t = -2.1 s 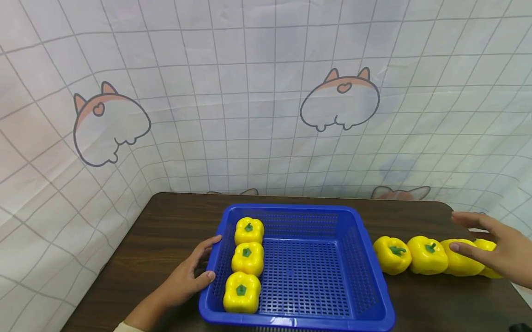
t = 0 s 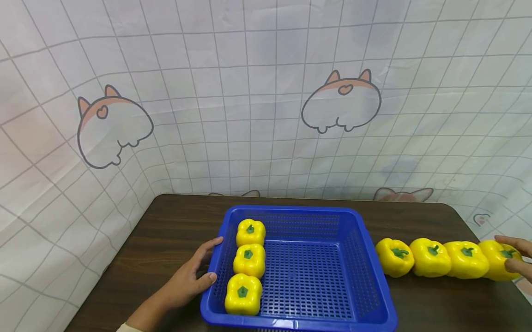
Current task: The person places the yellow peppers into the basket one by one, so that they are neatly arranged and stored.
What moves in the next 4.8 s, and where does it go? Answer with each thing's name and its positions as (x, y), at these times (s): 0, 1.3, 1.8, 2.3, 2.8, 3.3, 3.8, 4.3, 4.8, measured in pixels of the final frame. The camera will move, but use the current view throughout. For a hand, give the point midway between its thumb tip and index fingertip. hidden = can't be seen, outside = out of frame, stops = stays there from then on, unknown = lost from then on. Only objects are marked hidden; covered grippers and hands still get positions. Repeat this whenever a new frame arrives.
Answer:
yellow bell pepper: hidden hidden hidden (487, 224) (461, 220) (437, 218) (417, 216) (399, 215) (381, 213)

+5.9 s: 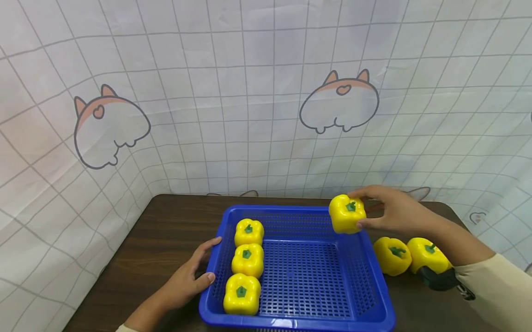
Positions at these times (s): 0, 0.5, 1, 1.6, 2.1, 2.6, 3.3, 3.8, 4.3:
yellow bell pepper: (347, 214) (336, 215) (325, 213) (312, 213) (304, 216) (294, 221) (284, 228) (280, 231) (278, 232)
right hand: (349, 208) (337, 209) (327, 208) (314, 208) (306, 211) (296, 216) (287, 222) (282, 226) (280, 228)

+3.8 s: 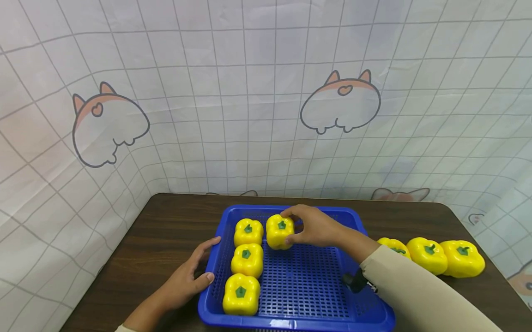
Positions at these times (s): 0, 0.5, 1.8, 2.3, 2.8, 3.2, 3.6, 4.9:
right hand: (282, 226) (280, 228) (286, 227) (307, 220) (334, 216) (353, 219) (373, 218) (425, 227)

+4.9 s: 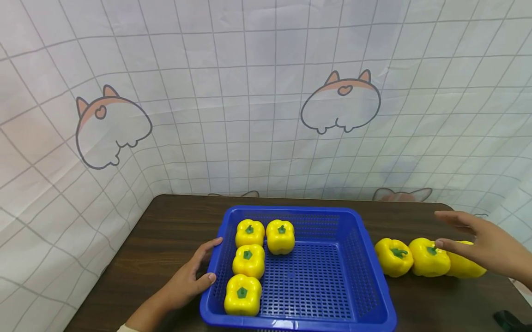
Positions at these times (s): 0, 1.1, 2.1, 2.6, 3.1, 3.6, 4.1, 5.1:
yellow bell pepper: (464, 262) (464, 262) (466, 260) (464, 248) (461, 232) (443, 227) (423, 227) (387, 228)
right hand: (427, 226) (450, 245) (459, 249) unknown

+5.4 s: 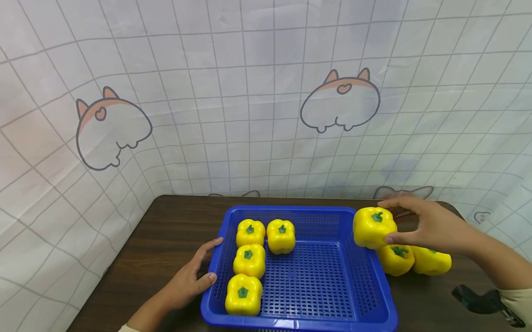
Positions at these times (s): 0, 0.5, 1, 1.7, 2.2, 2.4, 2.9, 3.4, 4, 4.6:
yellow bell pepper: (374, 228) (361, 229) (345, 234) (326, 242) (316, 247) (312, 249) (306, 250) (295, 253) (288, 256) (283, 261)
right hand: (376, 219) (362, 222) (348, 227) (329, 234) (317, 239) (313, 241) (306, 243) (296, 245) (289, 249) (284, 254)

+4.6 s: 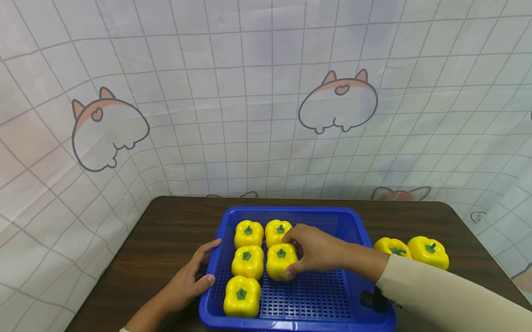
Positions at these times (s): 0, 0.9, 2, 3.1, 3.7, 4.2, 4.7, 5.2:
yellow bell pepper: (429, 254) (429, 254) (429, 254) (429, 254) (429, 254) (429, 253) (432, 248) (439, 230)
right hand: (283, 256) (282, 254) (337, 229) (406, 230) (420, 243) (422, 248) (426, 243) (433, 226)

